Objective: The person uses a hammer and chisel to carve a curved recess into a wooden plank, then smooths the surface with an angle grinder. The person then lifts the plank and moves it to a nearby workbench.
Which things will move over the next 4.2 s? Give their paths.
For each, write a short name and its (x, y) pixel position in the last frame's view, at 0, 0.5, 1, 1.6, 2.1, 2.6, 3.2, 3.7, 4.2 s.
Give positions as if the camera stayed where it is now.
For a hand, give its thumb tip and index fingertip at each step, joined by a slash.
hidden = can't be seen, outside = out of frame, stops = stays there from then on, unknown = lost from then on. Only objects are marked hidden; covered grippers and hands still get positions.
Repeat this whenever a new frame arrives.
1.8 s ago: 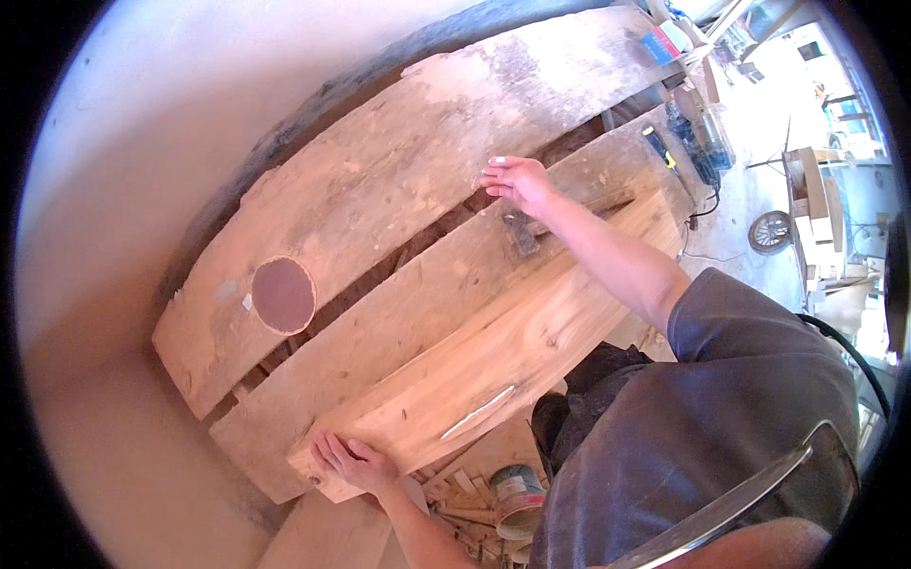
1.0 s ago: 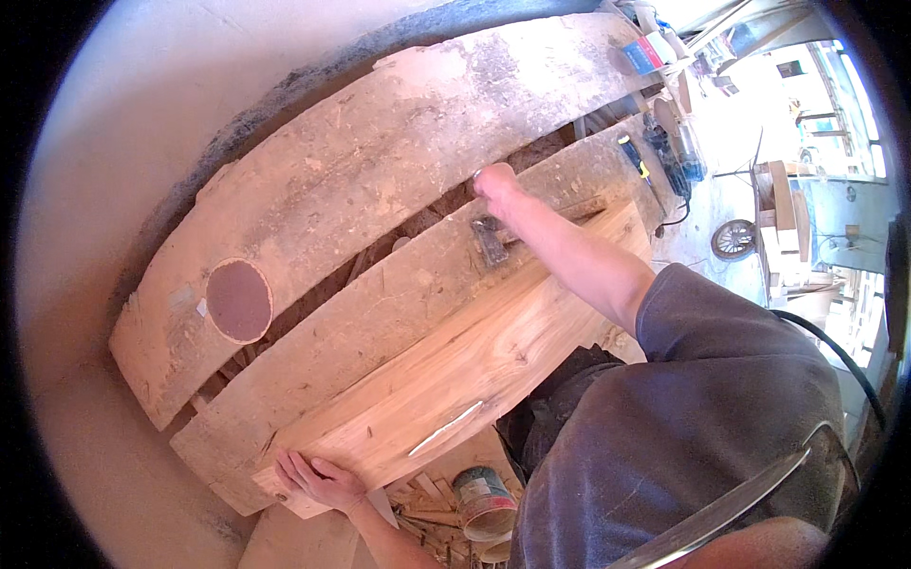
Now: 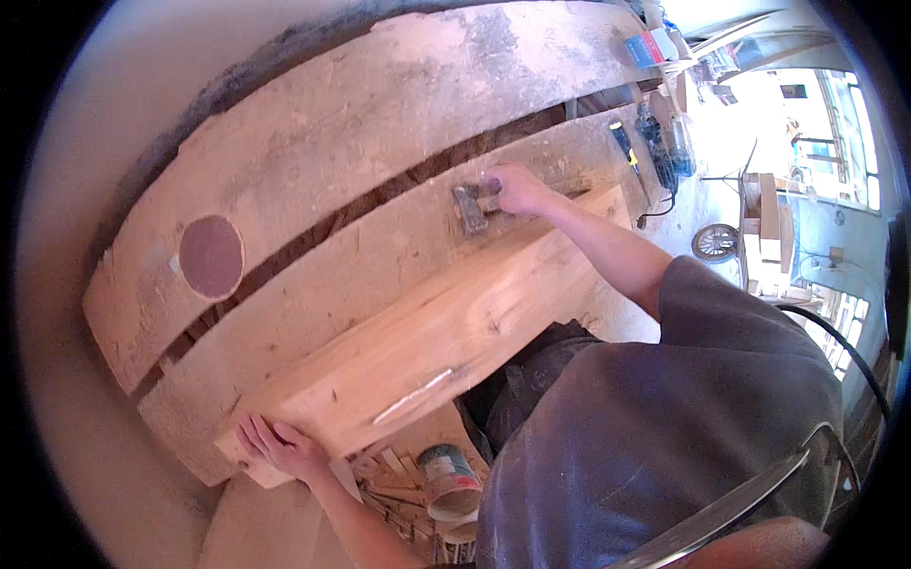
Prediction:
hatchet with wooden handle: (495, 202) (483, 211) (364, 475) (343, 473) (353, 471) (334, 474) (421, 433) (466, 407) (464, 409)
left hand: (276, 427)/(255, 417) (271, 415)/(246, 411) (399, 397)/(377, 424) (400, 376)/(379, 396) unknown
right hand: (502, 204)/(482, 182) (504, 189)/(490, 180) (394, 364)/(371, 335) (347, 367)/(338, 357) (347, 365)/(340, 355) (337, 372)/(322, 363) (465, 339)/(445, 305) (495, 333)/(473, 314) (490, 332)/(473, 314)

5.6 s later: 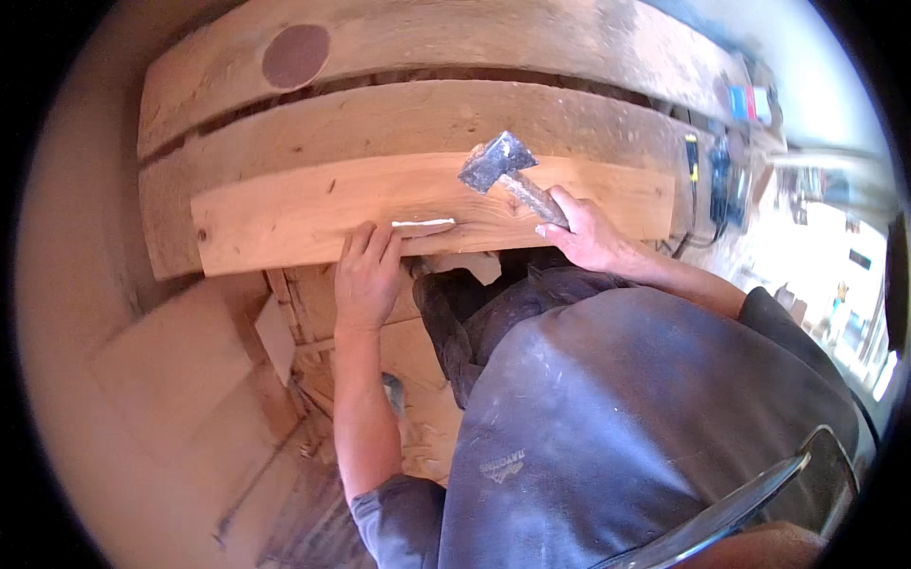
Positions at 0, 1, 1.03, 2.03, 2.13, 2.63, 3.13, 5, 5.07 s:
hatchet with wooden handle: (527, 191) (486, 302) (483, 300) (539, 251) (540, 252) (555, 246) stops
tapered wooden patch piece with white glue: (419, 228) (425, 230) (425, 230) (425, 229) (424, 228) (388, 248) (341, 222) (295, 213) (297, 215)
left hand: (392, 256)/(394, 241) (380, 246)/(383, 244) (380, 245)/(383, 244) (385, 241)/(382, 244) (381, 242)/(379, 244) (337, 268)/(335, 271) (318, 248)/(316, 254) (277, 211)/(281, 215) (280, 213)/(283, 217)
right hand: (543, 231)/(550, 211) (474, 330)/(491, 315) (473, 329)/(489, 314) (517, 248)/(519, 254) (519, 247)/(521, 253) (534, 236)/(534, 248) (504, 273)/(547, 255) (350, 266)/(383, 220) (347, 260)/(379, 210)

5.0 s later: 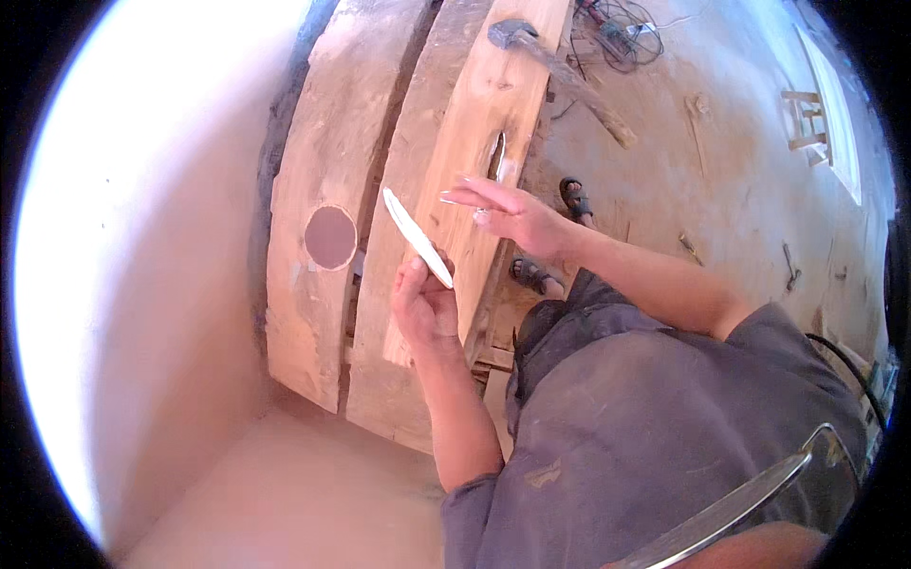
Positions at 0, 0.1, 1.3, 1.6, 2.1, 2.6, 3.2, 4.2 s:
tapered wooden patch piece with white glue: (417, 238) (418, 236) (418, 223) (394, 232) (396, 247) (408, 236) (438, 201) (479, 176)
left hand: (414, 261)/(419, 260) (416, 259)/(421, 258) (415, 244)/(421, 249) (394, 254)/(398, 262) (397, 270)/(398, 278) (406, 259)/(407, 266) (441, 224)/(444, 230) (479, 208)/(485, 206)
right hand: (487, 223)/(468, 185) (475, 215)/(455, 181) (463, 233)/(483, 180) (469, 251)/(474, 192) (503, 267)/(486, 220) (502, 256)/(489, 200) (523, 206)/(511, 152) (578, 30)/(574, 16)

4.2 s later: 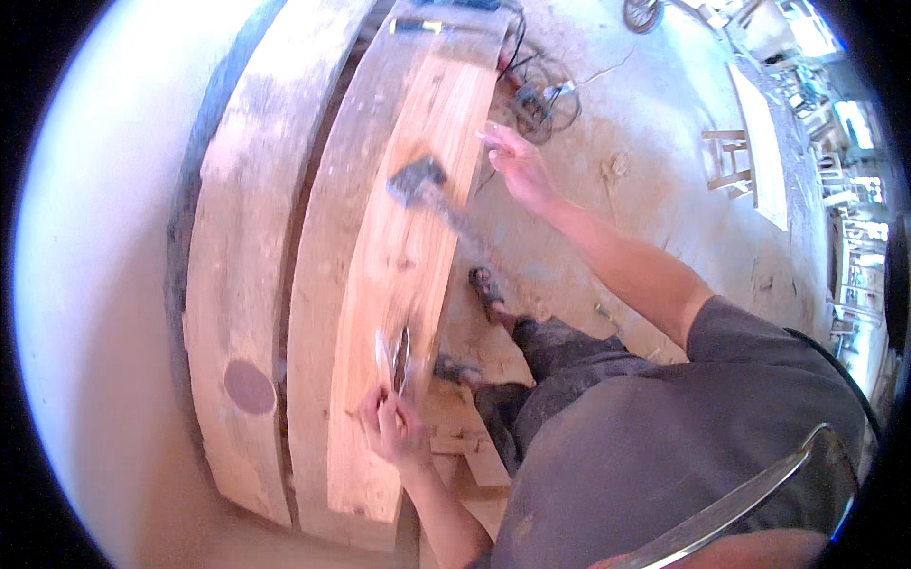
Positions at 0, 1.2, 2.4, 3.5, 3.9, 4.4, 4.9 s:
hatchet with wooden handle: (450, 216) (450, 216) (526, 304) (446, 370) (437, 374) (434, 377) (429, 376)
tapered wooden patch piece with white glue: (386, 364) (371, 402) (399, 358) (392, 376) (396, 364) (395, 365) (394, 378)
left hand: (391, 399)/(396, 400) (400, 444)/(400, 437) (407, 391)/(406, 392) (391, 402)/(394, 409) stops
right hand: (492, 152)/(489, 128) (354, 169)/(341, 164) (513, 330)/(515, 314) (467, 385)/(473, 363) (461, 387)/(467, 366) stops

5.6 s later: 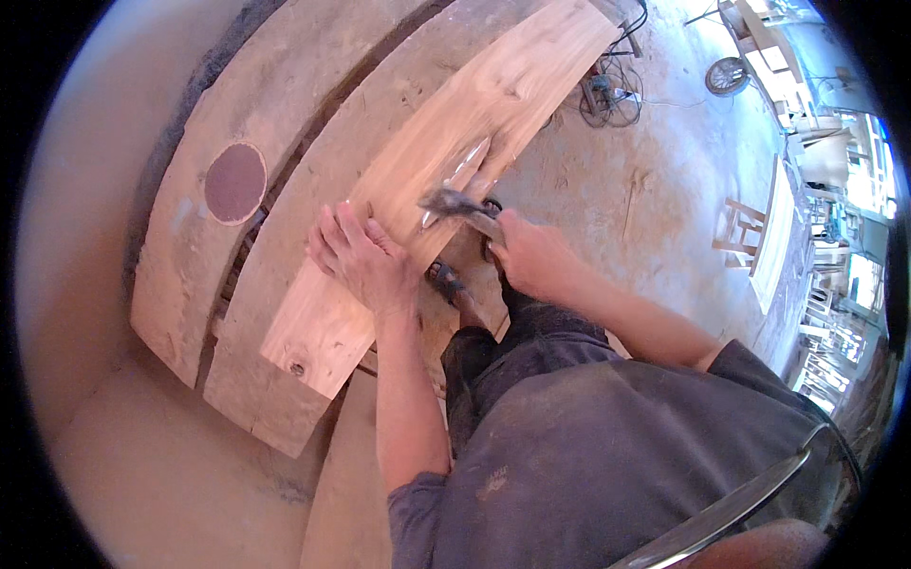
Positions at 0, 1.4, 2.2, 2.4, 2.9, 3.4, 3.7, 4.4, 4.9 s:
hatchet with wooden handle: (480, 220) (518, 147) (509, 179) (691, 110) (540, 134) (497, 168) (467, 223) (507, 171) (506, 163)
left hand: (372, 225)/(345, 205) (411, 223)/(351, 195) (399, 224)/(348, 200) (381, 229)/(340, 204) (374, 228)/(342, 200) (373, 225)/(343, 198) (373, 227)/(340, 198) (409, 222)/(350, 187) (411, 221)/(355, 184)
right hand: (499, 249)/(511, 223) (531, 181)/(545, 162) (522, 214)/(534, 198) (568, 183)/(582, 172) (526, 198)/(545, 173) (513, 213)/(529, 187) (494, 240)/(500, 219) (525, 202)/(537, 183) (523, 195)/(534, 172)

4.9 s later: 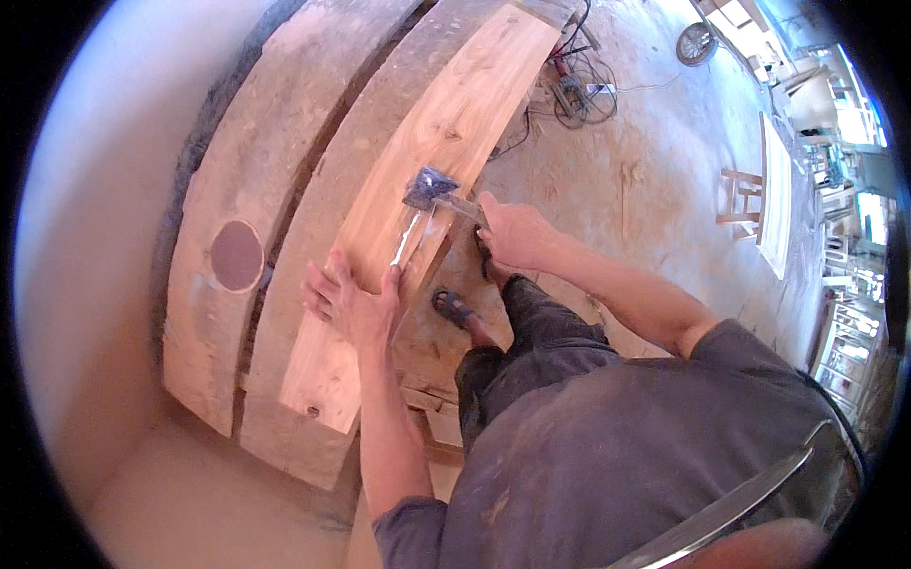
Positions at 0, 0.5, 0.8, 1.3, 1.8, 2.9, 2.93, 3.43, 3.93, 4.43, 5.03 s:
hatchet with wooden handle: (458, 205) (452, 191) (559, 231) (625, 270) (604, 280) (506, 314) (503, 314) (431, 297) (431, 292) (437, 296) (467, 247)
left hand: (389, 271)/(334, 248) (391, 275)/(331, 252) (385, 272)/(322, 252) (371, 264)/(307, 247) (364, 277)/(298, 256) (425, 199)/(362, 145) (426, 199)/(363, 145) (429, 196)/(368, 144) (433, 197)/(374, 145) (431, 199)/(371, 143) (403, 254)/(351, 188)
right hand: (479, 231)/(486, 207) (479, 227)/(490, 204) (552, 261)/(560, 251) (610, 281)/(613, 284) (594, 300)/(596, 303) (498, 354)/(516, 335) (496, 354)/(513, 333) (444, 334)/(459, 318) (445, 329)/(457, 310) (455, 325)/(469, 313) (460, 282)/(483, 262)

